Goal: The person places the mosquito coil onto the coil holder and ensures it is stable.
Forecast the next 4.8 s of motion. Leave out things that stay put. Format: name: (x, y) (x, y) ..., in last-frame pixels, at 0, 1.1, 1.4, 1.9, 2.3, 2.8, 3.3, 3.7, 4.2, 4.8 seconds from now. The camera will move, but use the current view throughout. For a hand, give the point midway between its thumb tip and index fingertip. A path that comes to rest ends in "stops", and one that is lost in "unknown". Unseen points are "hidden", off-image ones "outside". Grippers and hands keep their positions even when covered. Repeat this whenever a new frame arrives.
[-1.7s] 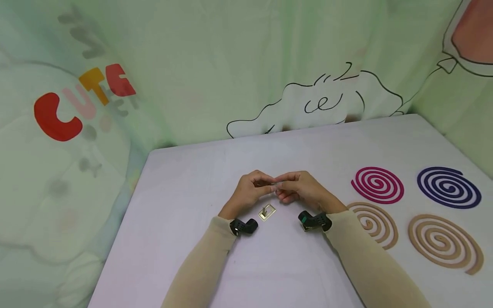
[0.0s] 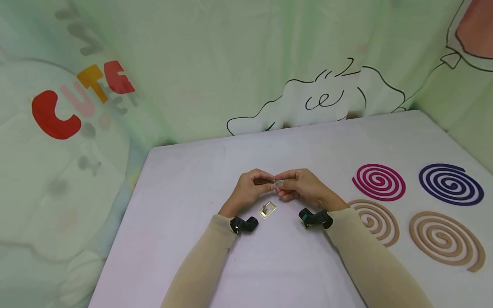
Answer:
magenta mosquito coil: (379, 182) (379, 182) (379, 182) (379, 182) (379, 182) (379, 182) (379, 182) (379, 181) (376, 181) (370, 178)
right hand: (288, 182) (289, 182) (290, 179) (301, 177) (346, 158) (387, 157) (396, 166) (399, 172) (399, 178) (387, 168)

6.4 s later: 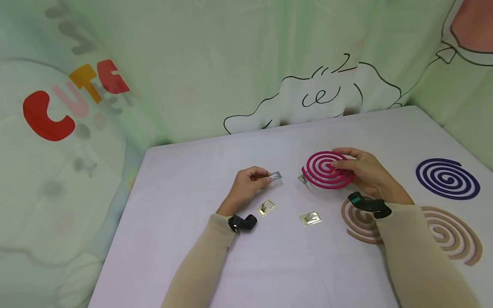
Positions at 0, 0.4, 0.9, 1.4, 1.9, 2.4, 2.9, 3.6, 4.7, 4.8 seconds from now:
magenta mosquito coil: (328, 169) (313, 171) (300, 172) (291, 173) (283, 174) (276, 175) (273, 175) stops
right hand: (342, 156) (326, 157) (314, 158) (305, 158) (296, 160) (288, 162) (286, 162) stops

